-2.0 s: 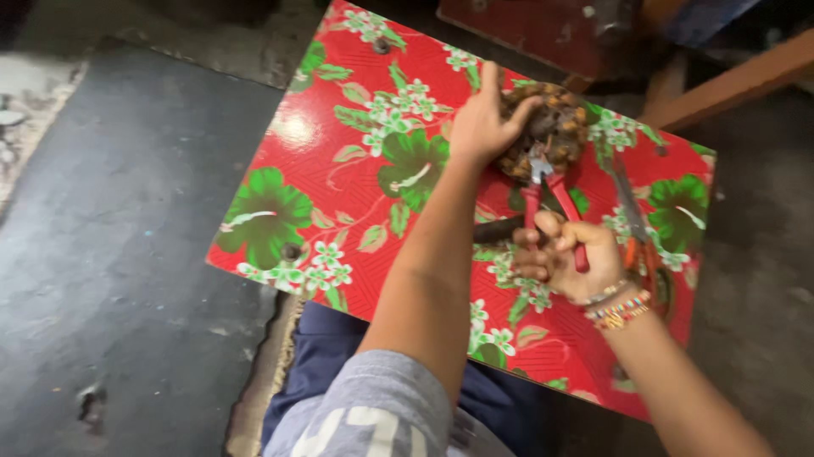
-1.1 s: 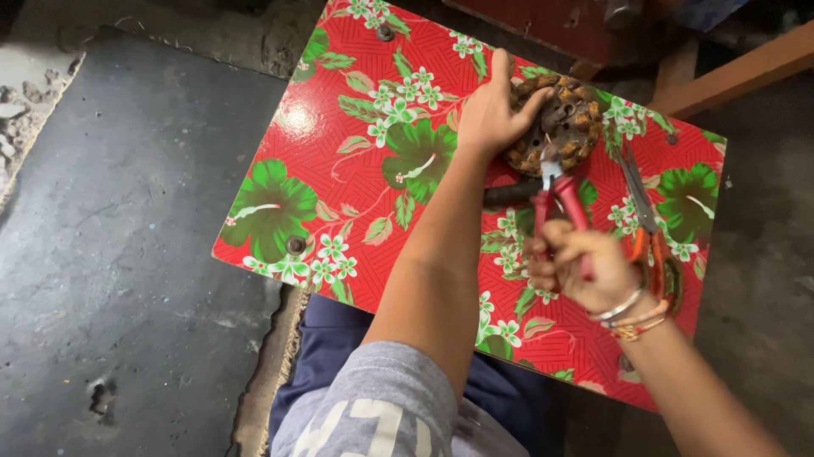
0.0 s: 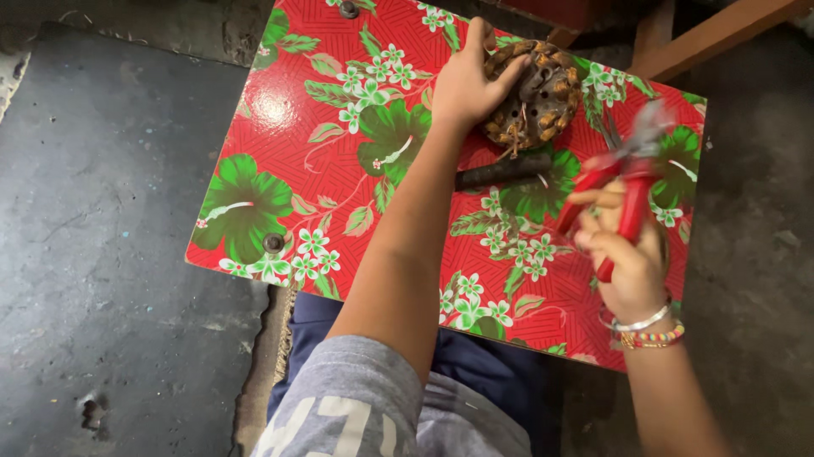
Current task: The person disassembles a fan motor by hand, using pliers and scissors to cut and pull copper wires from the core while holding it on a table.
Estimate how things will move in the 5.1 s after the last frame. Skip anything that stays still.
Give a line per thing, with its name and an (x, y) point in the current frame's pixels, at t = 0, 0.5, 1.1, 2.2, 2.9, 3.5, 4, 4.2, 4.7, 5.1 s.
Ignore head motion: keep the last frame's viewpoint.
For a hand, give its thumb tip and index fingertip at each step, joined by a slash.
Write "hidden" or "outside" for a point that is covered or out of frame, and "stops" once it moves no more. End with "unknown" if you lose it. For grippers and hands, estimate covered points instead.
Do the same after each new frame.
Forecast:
red-handled cutting pliers: (626, 169) (706, 178) (695, 164) (518, 147) (519, 147) (525, 144) (526, 155) (512, 187) (595, 150) (617, 120)
left hand: (529, 60)/(490, 33) (529, 66)/(491, 47) (524, 69)/(488, 49) (528, 61)/(489, 32) (529, 62)/(491, 32) (529, 70)/(494, 36) (527, 69)/(501, 48) (523, 58)/(496, 43) (523, 57)/(494, 36) (524, 57)/(495, 36)
right hand: (592, 238)/(581, 204) (669, 198)/(664, 199) (663, 200)/(663, 210) (531, 161)/(500, 139) (527, 159)/(503, 145) (537, 149)/(512, 156) (518, 164)/(503, 179) (513, 206)/(496, 217) (584, 186)/(586, 173) (606, 170)/(592, 146)

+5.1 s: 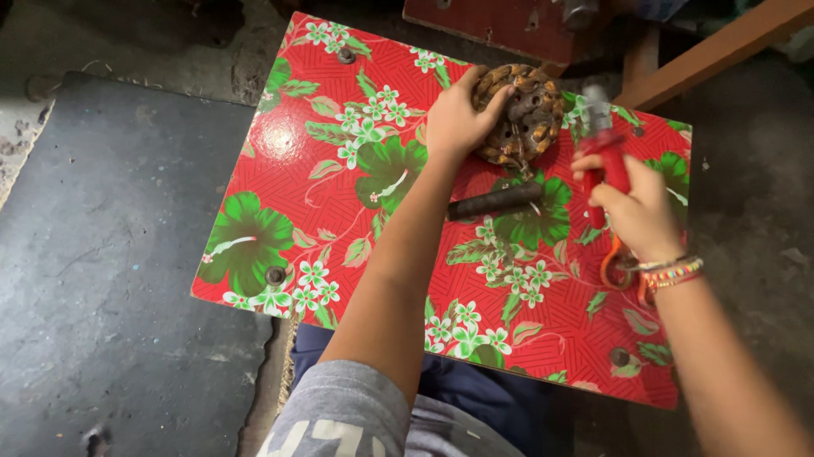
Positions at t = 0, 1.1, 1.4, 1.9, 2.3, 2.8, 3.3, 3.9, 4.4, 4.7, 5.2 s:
red-handled cutting pliers: (603, 143) (751, 120) (613, 175) (655, 128) (672, 135) (602, 144) (525, 154) (523, 158) (529, 158) (521, 162) (536, 207)
round fan motor core with copper windings: (518, 113) (516, 112) (515, 114) (517, 116) (516, 115) (515, 112) (517, 112) (516, 111) (515, 110) (514, 111) (510, 98)
left hand: (511, 88)/(484, 69) (511, 87)/(487, 69) (508, 88)/(484, 72) (510, 91)/(486, 74) (509, 90)/(484, 71) (508, 87)/(484, 69) (509, 88)/(486, 72) (508, 87)/(485, 71) (507, 87)/(484, 72) (507, 87)/(484, 72) (497, 73)/(471, 58)
right hand: (596, 191)/(582, 168) (700, 144)/(688, 158) (594, 180)/(591, 163) (632, 139)/(631, 124) (638, 143)/(624, 144) (605, 161)/(578, 153) (552, 170)/(511, 169) (552, 168)/(505, 170) (553, 168)/(533, 171) (527, 174)/(504, 169) (537, 258)/(541, 242)

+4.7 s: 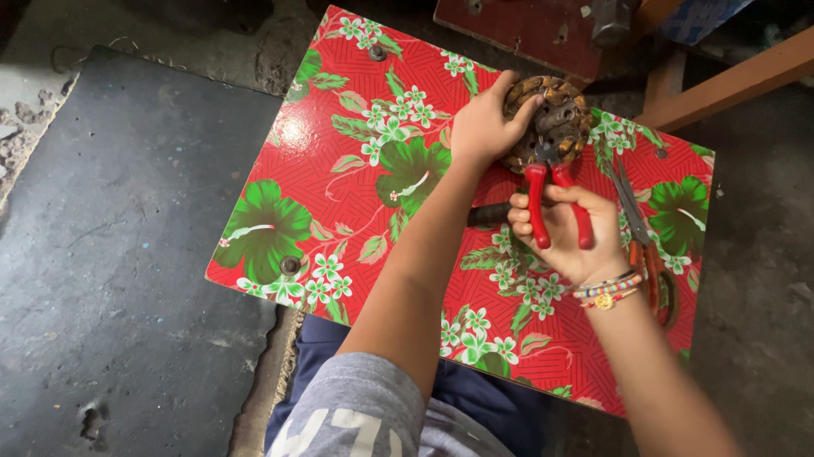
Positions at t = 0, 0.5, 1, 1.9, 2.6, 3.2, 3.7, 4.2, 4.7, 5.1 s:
red-handled cutting pliers: (549, 175) (563, 223) (599, 202) (551, 168) (560, 180) (552, 167) (549, 182) (583, 232) (648, 225) (640, 227)
round fan motor core with copper windings: (544, 123) (541, 109) (546, 114) (544, 116) (545, 115) (543, 117) (550, 124) (542, 98) (545, 108) (552, 116)
left hand: (540, 98)/(517, 81) (532, 83)/(506, 65) (537, 90)/(512, 71) (538, 92)/(512, 72) (538, 90)/(514, 72) (538, 92)/(513, 71) (543, 97)/(524, 79) (528, 78)/(503, 63) (535, 81)/(512, 62) (541, 88)/(520, 69)
right hand: (555, 189)/(531, 181) (559, 274)/(564, 258) (600, 249)/(571, 212) (569, 187)/(556, 177) (581, 216)/(560, 198) (564, 192)/(558, 180) (552, 214)/(554, 200) (581, 280)/(583, 264) (633, 269)/(620, 242) (613, 274)/(610, 230)

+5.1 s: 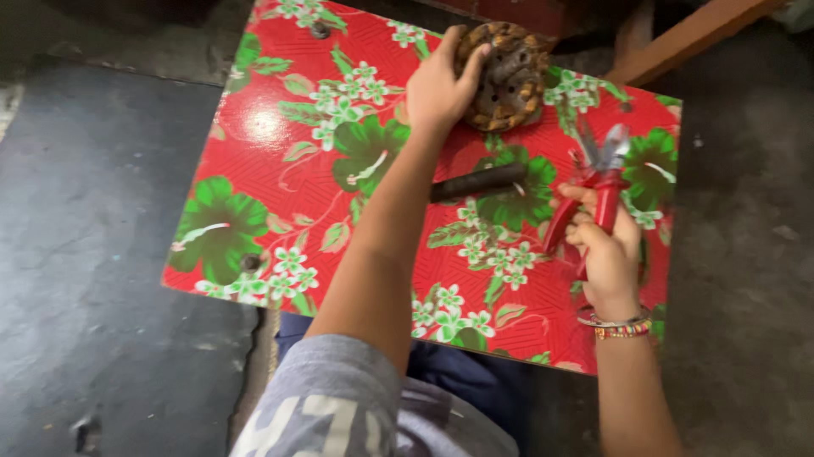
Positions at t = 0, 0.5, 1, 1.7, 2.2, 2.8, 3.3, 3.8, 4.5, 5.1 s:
red-handled cutting pliers: (598, 182) (583, 215) (503, 143) (495, 123) (498, 126) (500, 120) (503, 128) (496, 153) (570, 184) (567, 198)
left hand: (486, 47)/(465, 30) (479, 48)/(456, 30) (473, 47)/(450, 29) (476, 49)/(452, 32) (475, 49)/(451, 32) (477, 49)/(452, 36) stops
right hand: (575, 233)/(570, 188) (590, 269)/(558, 222) (534, 167)/(503, 150) (532, 142)/(477, 125) (533, 146)/(482, 129) (535, 135)/(487, 123) (525, 146)/(506, 136) (511, 187)/(502, 173) (569, 227)/(549, 210) (582, 234)/(548, 207)

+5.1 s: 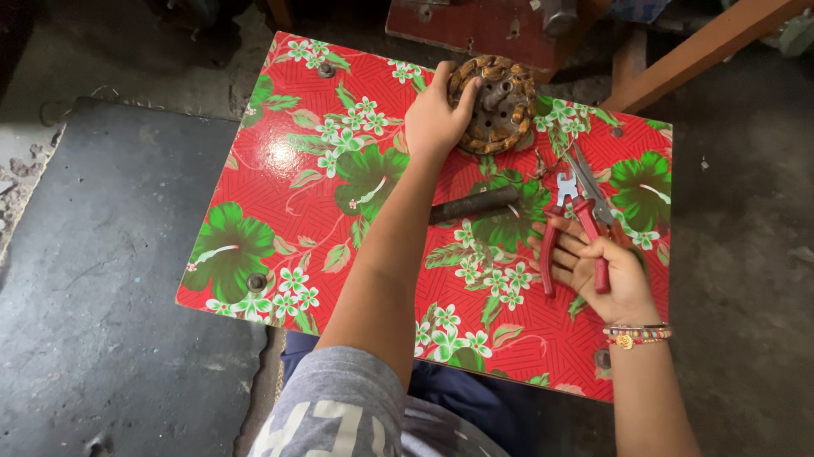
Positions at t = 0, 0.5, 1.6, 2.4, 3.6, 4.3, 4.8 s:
red-handled cutting pliers: (571, 213) (556, 202) (561, 199) (572, 69) (585, 115) (530, 104) (529, 115)
round fan motor core with copper windings: (491, 104) (489, 104) (491, 103) (488, 102) (496, 100) (489, 92) (467, 70)
left hand: (478, 79)/(454, 68) (477, 81)/(453, 67) (479, 78)/(456, 66) (478, 79)/(448, 66) (477, 78)/(456, 64) (471, 73)/(449, 56) (445, 60)/(416, 45)
right hand: (587, 248)/(553, 223) (574, 209)/(543, 211) (587, 227)/(551, 215) (545, 92)/(544, 88) (548, 139)/(548, 127) (518, 143)/(518, 117) (537, 154)/(518, 138)

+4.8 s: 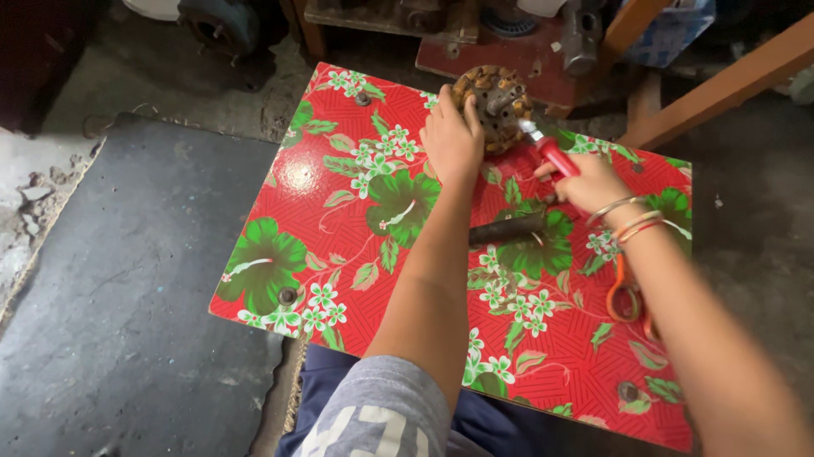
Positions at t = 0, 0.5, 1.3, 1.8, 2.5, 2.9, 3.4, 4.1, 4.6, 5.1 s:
red-handled cutting pliers: (549, 151) (552, 151) (551, 132) (547, 132) (547, 154) (554, 153) (549, 158) (548, 159) stops
right hand: (557, 188)/(538, 172) (577, 182)/(542, 179) (573, 160)/(548, 165) (561, 159)/(570, 166) (546, 174)/(554, 164) (558, 175)/(565, 184) (545, 173)/(568, 176) (536, 189)/(569, 183) (527, 194)/(565, 179) (514, 199)/(562, 167)

